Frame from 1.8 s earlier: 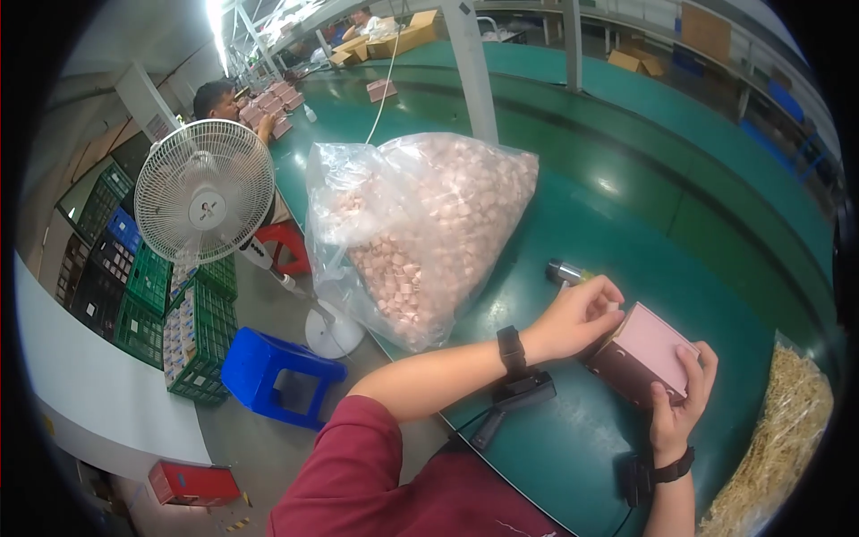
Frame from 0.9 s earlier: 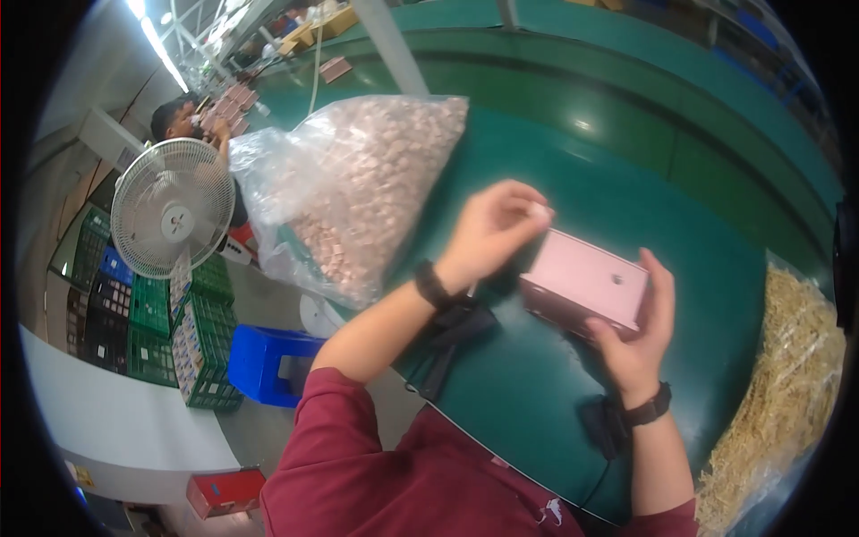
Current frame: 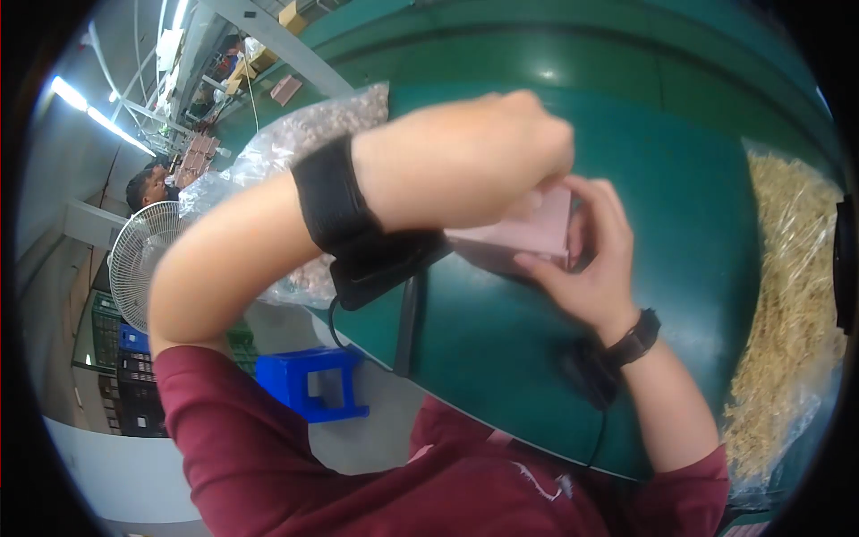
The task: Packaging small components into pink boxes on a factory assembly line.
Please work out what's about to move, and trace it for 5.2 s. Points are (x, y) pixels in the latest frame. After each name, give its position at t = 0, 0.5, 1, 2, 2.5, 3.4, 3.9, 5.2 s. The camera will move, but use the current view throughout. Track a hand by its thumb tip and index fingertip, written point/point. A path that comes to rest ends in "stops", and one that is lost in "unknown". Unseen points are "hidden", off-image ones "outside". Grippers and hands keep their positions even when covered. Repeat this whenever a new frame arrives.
pink box: (521, 234) (503, 229) (518, 237) (537, 239) (528, 238) (513, 223) (514, 224) (504, 227)
small round rose-gold knob: (533, 200) (526, 194) hidden hidden hidden (545, 183) (548, 184) (536, 190)
left hand: (529, 195)/(531, 179) (528, 198)/(527, 179) (528, 206)/(516, 187) (544, 190)/(533, 179) (533, 197)/(523, 186) (253, 202)/(251, 190) (264, 195)/(253, 186) (248, 225)/(239, 222)
right hand: (521, 257)/(555, 178) (519, 253)/(554, 176) (521, 253)/(555, 182) (531, 251)/(564, 179) (528, 249)/(560, 177) (534, 250)/(546, 182) (535, 250)/(549, 182) (527, 254)/(538, 186)

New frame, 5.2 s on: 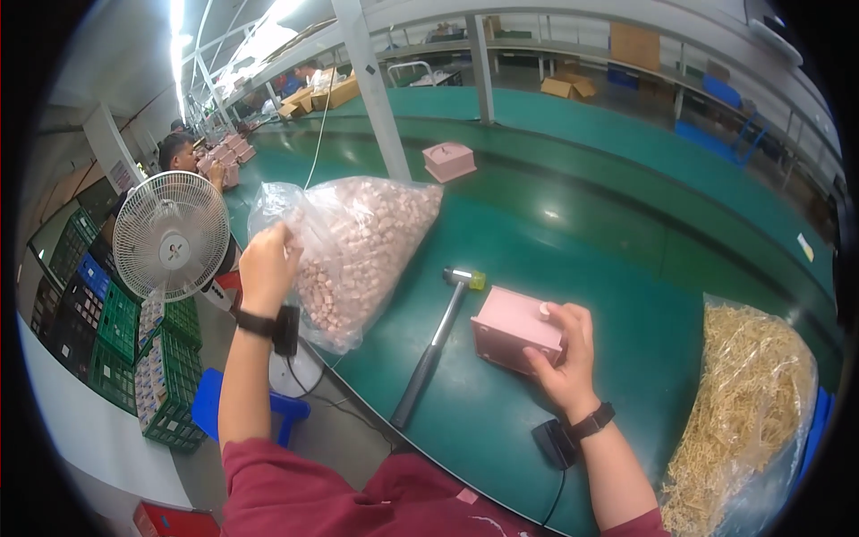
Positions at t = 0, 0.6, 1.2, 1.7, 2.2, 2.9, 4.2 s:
pink box: (517, 330) (534, 326) (585, 346) (573, 342) (594, 349) (647, 420) hidden
pink box: (448, 162) (448, 162) (448, 162) (504, 177) (529, 259) (530, 313) (500, 265)
small round rose-gold knob: (546, 310) (564, 300) (597, 314) (579, 317) (631, 314) (652, 445) hidden
left hand: (295, 251)/(288, 243) (477, 299)/(495, 267) (508, 200)/(496, 183) (502, 192)/(476, 162) (518, 232)/(523, 248) (511, 279)/(514, 288) (497, 239)/(503, 238)
right hand: (526, 353)/(549, 307) (547, 344)/(585, 298) (622, 337)/(613, 308) (599, 338)/(592, 309) (634, 339)/(623, 303) (667, 441)/(669, 417) unknown

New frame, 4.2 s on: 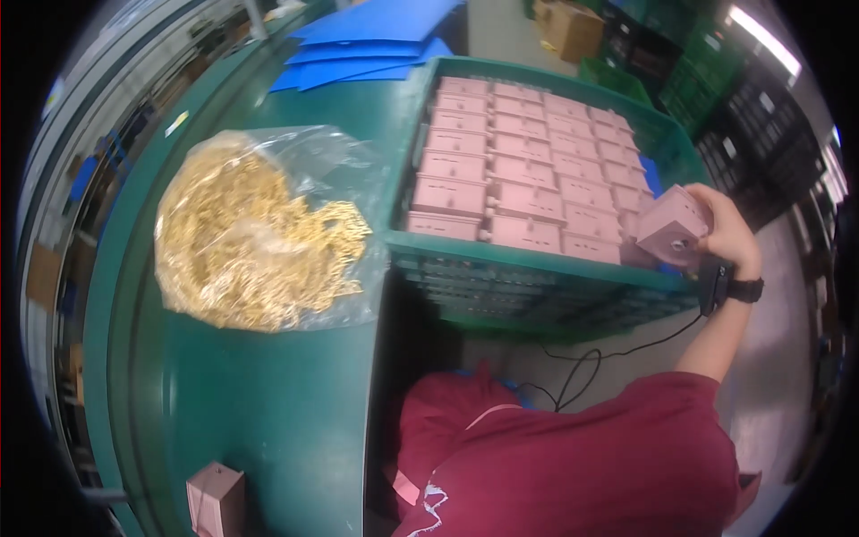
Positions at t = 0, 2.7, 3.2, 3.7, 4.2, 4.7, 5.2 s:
pink box: (216, 501) (240, 469) (241, 484) (223, 464) stops
left hand: (195, 512)/(197, 499) (221, 500)/(223, 495) (207, 516)/(221, 501) (201, 497)/(225, 495) stops

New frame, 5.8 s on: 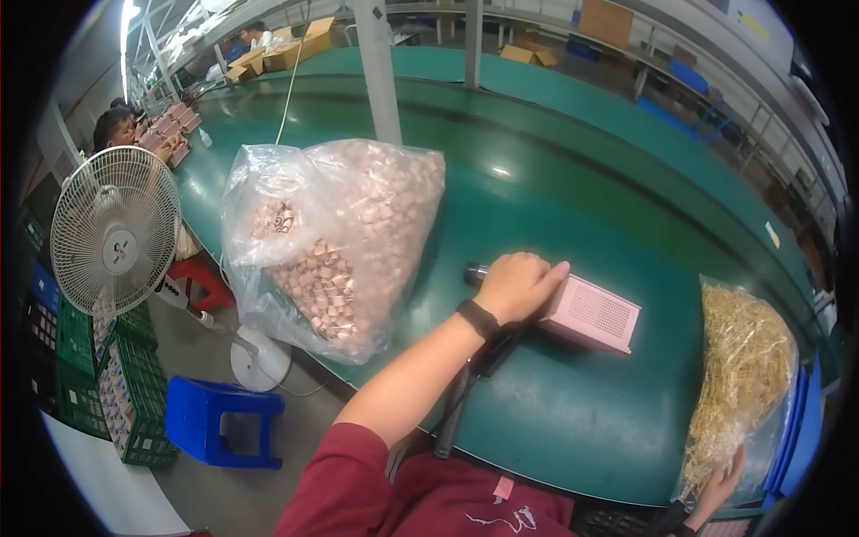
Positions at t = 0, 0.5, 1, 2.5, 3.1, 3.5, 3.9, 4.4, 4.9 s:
pink box: (589, 314) (592, 316) (593, 315) (551, 297) (555, 299) (593, 317) (577, 311) stops
gold "Blessed" lettering emblem: hidden hidden hidden hidden hidden (770, 459) (599, 305) (590, 303) (587, 304)
left hand: (565, 268)/(543, 286) (570, 267)/(546, 286) (565, 268)/(544, 284) (538, 257)/(525, 266) (540, 259)/(530, 265) (566, 264)/(544, 280) (564, 267)/(546, 281) (559, 267)/(543, 281) (557, 266)/(541, 281)
right hand: (721, 466)/(741, 450) (710, 478)/(732, 463) (714, 487)/(734, 473) (718, 487)/(734, 471) (723, 482)/(730, 475) (764, 461)/(780, 451) (620, 329)/(614, 300) (608, 318)/(604, 305) (603, 321)/(601, 309)

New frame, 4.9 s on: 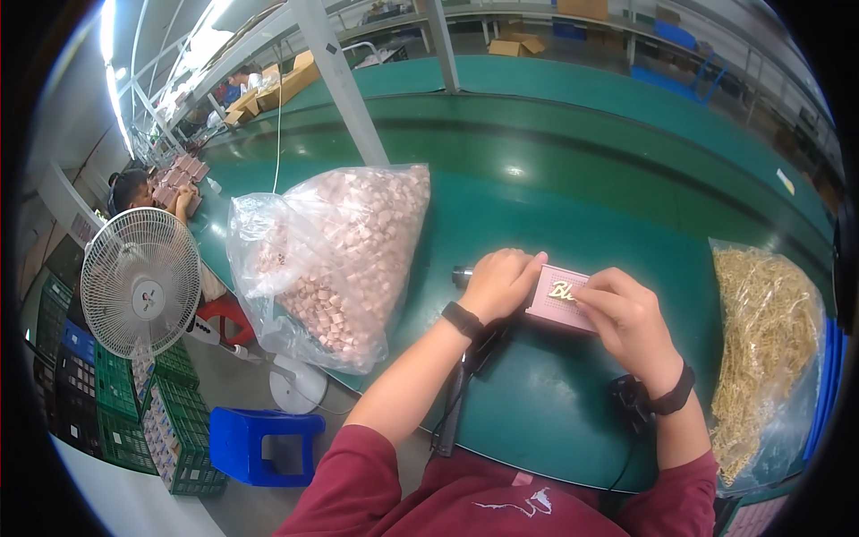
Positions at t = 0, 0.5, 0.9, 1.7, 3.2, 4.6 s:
pink box: (565, 299) (568, 300) (578, 297) (585, 298) (574, 308) (573, 300)
gold "Blessed" lettering emblem: (565, 291) (567, 294) (572, 296) (594, 294) (577, 315) (575, 316)
left hand: (541, 257)/(531, 274) (543, 256)/(534, 273) (552, 252)/(544, 258) (581, 285)/(565, 258) (563, 314)/(547, 253) (563, 313)/(536, 240)
right hand: (585, 306)/(580, 293) (589, 306)/(582, 294) (591, 317)/(587, 301) (609, 291)/(619, 257) (589, 325)/(595, 268) (584, 320)/(597, 259)

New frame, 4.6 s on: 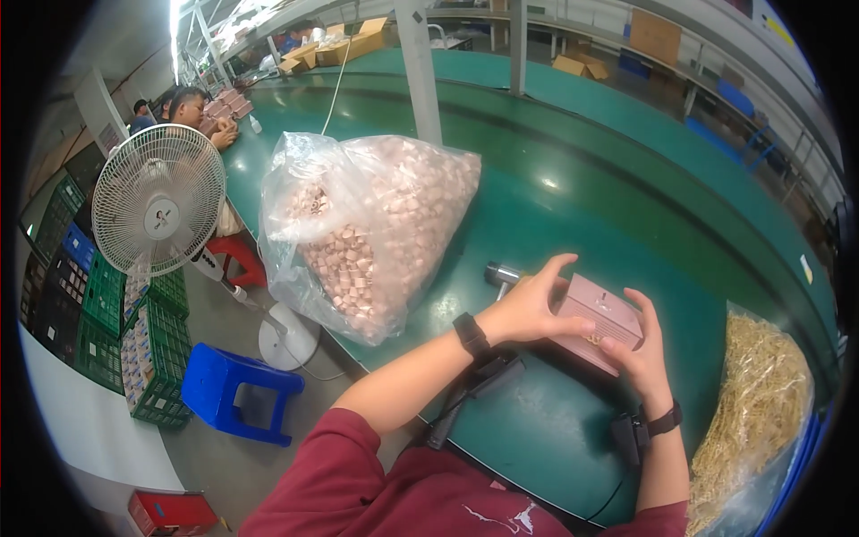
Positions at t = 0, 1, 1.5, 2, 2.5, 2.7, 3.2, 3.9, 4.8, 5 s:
pink box: (596, 324) (592, 321) (591, 325) (594, 317) (590, 307) (594, 304) (594, 306) (612, 315) (604, 326) (605, 327)
gold "Blessed" lettering emblem: (593, 340) (598, 329) (593, 333) (596, 317) (579, 300) (582, 292) (582, 296) hidden hidden hidden
left hand: (584, 334)/(574, 257) (586, 315)/(569, 253) (583, 318)/(572, 255) (577, 299)/(566, 258) (562, 280)/(579, 274) (562, 275)/(580, 289) (562, 274)/(577, 283) (574, 284)/(580, 257) (589, 358)/(606, 350) (589, 356)/(604, 347)
right hand: (603, 345)/(626, 290) (612, 340)/(629, 287) (621, 337)/(629, 290) (630, 358)/(635, 291) (601, 343)/(638, 296) (601, 344)/(639, 299) (602, 343)/(642, 302) (617, 338)/(651, 314) (594, 365)/(633, 343) (596, 365)/(633, 341)

